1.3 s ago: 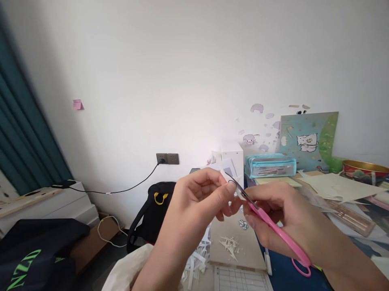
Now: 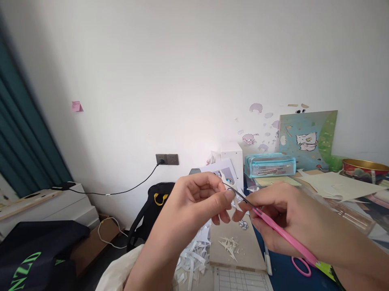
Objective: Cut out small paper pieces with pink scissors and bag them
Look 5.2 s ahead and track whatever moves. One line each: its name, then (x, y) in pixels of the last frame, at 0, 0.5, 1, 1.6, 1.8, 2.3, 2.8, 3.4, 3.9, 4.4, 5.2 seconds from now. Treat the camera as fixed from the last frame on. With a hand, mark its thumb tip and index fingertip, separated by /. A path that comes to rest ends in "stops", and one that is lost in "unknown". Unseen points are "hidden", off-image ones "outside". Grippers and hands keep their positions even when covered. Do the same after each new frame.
pink scissors: (270, 223) (263, 215) (265, 217) (268, 220) (267, 221) (268, 221) (270, 220) (267, 220) (260, 215) (268, 218) (266, 220)
small white printed paper piece: (233, 194) (233, 187) (234, 188) (235, 190) (236, 193) (234, 195) (234, 199) (230, 201) (231, 183) (235, 187) (233, 191)
left hand: (238, 190)/(229, 201) (232, 177)/(231, 188) (235, 180)/(232, 194) (237, 186)/(235, 199) (236, 184)/(233, 198) (237, 187)/(232, 200) (236, 189)/(232, 204) (234, 196)/(228, 207) (238, 175)/(231, 188) (240, 180)/(236, 195) (240, 188)/(236, 205)
right hand: (262, 233)/(243, 232) (261, 224)/(262, 223) (250, 224)/(247, 227) (246, 228)/(245, 228) (253, 226)/(239, 226) (257, 228)/(241, 230) (264, 230)/(246, 231) (265, 234)/(239, 233) (257, 216)/(256, 218) (252, 221)/(246, 224) (247, 225)/(243, 231)

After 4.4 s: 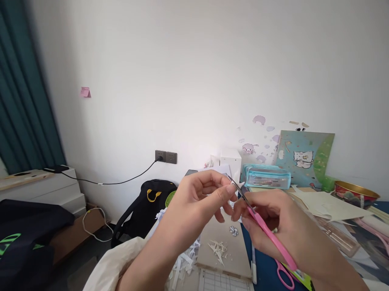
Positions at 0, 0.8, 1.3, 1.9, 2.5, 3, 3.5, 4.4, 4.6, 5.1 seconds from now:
left hand: (241, 182)/(236, 195) (241, 190)/(235, 204) (239, 193)/(234, 206) (235, 190)/(229, 200) (236, 186)/(231, 198) (238, 190)/(232, 203) (236, 190)/(229, 201) (237, 184)/(234, 194) (238, 191)/(235, 201) (238, 188)/(233, 201)
right hand: (245, 224)/(240, 225) (241, 226)/(237, 231) (248, 230)/(237, 234) (249, 228)/(238, 227) (238, 228)/(239, 229) (240, 230)/(231, 230) (250, 236)/(235, 233) (242, 225)/(240, 227) (241, 232)/(241, 232) (242, 233)/(234, 230)

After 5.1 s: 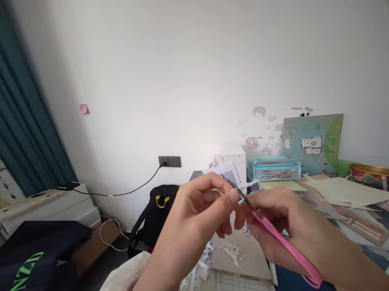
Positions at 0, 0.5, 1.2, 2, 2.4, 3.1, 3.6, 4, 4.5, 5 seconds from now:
pink scissors: (269, 226) (269, 229) (269, 227) (271, 228) (272, 228) (269, 228) (265, 224) (254, 218) (265, 225) (265, 226)
small white printed paper piece: (239, 192) (237, 191) (236, 193) (238, 194) (239, 196) (237, 197) (235, 187) (233, 181) (236, 188) (236, 193)
left hand: (242, 193)/(238, 209) (238, 189)/(234, 201) (238, 193)/(233, 203) (239, 189)/(235, 203) (243, 192)/(239, 206) (239, 192)/(232, 204) (237, 185)/(232, 197) (236, 180)/(233, 195) (236, 185)/(233, 198) (238, 189)/(233, 201)
right hand: (254, 238)/(245, 237) (259, 234)/(243, 233) (267, 241)/(246, 234) (253, 236)/(248, 235) (254, 237)/(252, 237) (266, 240)/(245, 235) (258, 231)/(243, 228) (248, 217)/(247, 222) (243, 233)/(247, 235) (249, 233)/(242, 233)

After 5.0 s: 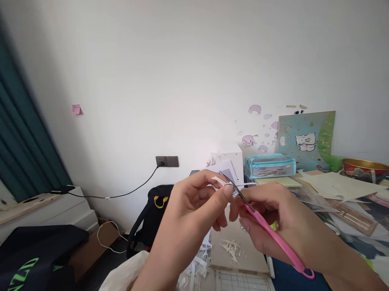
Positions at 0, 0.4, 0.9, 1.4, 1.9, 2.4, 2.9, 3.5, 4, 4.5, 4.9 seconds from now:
pink scissors: (261, 220) (262, 221) (256, 217) (265, 221) (264, 222) (264, 223) (262, 248) (270, 274) (272, 274) (278, 278) (278, 279)
small white printed paper piece: (232, 189) (233, 190) (232, 185) (232, 188) (231, 187) (229, 190) (242, 222) (243, 235) (242, 233) (243, 236) (244, 237)
left hand: (234, 185)/(229, 197) (235, 188)/(229, 199) (231, 180)/(227, 194) (234, 185)/(229, 199) (231, 183)/(225, 199) (232, 187)/(224, 200) (245, 218)/(241, 229) (246, 233)/(244, 242) (246, 233)/(245, 243) (250, 238)/(246, 247) (250, 238)/(245, 247)
right hand: (245, 227)/(238, 227) (253, 231)/(240, 230) (253, 226)/(246, 224) (245, 229)/(241, 230) (250, 232)/(233, 225) (252, 233)/(233, 227) (260, 258)/(250, 255) (266, 282)/(256, 281) (264, 281)/(261, 283) outside outside/(260, 286)

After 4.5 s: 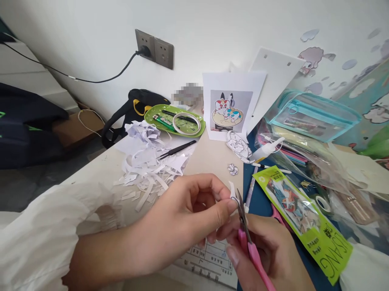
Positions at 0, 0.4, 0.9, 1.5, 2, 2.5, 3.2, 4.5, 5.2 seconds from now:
small white printed paper piece: (233, 196) (234, 197) (235, 198) (234, 198) (234, 197) (233, 197) (233, 199) (235, 203) (235, 205)
left hand: (246, 204)/(230, 213) (246, 204)/(229, 213) (244, 206)/(230, 213) (248, 207)/(230, 213) (248, 216)/(229, 214) (246, 209)/(230, 216) (241, 208)/(227, 218) (243, 211)/(230, 213) (247, 215)/(231, 218)
right hand: (223, 251)/(217, 242) (226, 252)/(221, 239) (228, 251)/(219, 248) (233, 255)/(210, 252) (233, 247)/(213, 241) (243, 253)/(220, 243) (241, 250)/(226, 248) (230, 255)/(224, 251) (232, 252)/(222, 254)

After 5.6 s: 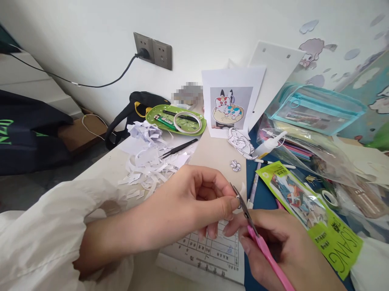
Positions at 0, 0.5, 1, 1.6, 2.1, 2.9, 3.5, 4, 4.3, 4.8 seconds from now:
pink scissors: (257, 235) (254, 232) (250, 230) (257, 236) (258, 237) (253, 234) (251, 231) (251, 235) (257, 238) (257, 237)
left hand: (245, 206)/(234, 212) (245, 198)/(235, 205) (242, 192)/(235, 205) (245, 198)/(233, 209) (244, 202)/(234, 214) (242, 196)/(236, 208) (242, 194)/(235, 205) (241, 195)/(234, 207) (243, 197)/(235, 211) (240, 203)/(235, 215)
right hand: (241, 250)/(224, 247) (246, 245)/(231, 243) (242, 236)/(233, 238) (233, 246)/(231, 240) (240, 245)/(231, 245) (237, 240)/(227, 238) (239, 239)/(232, 242) (240, 243)/(231, 245) (236, 246)/(230, 240) (242, 246)/(228, 247)

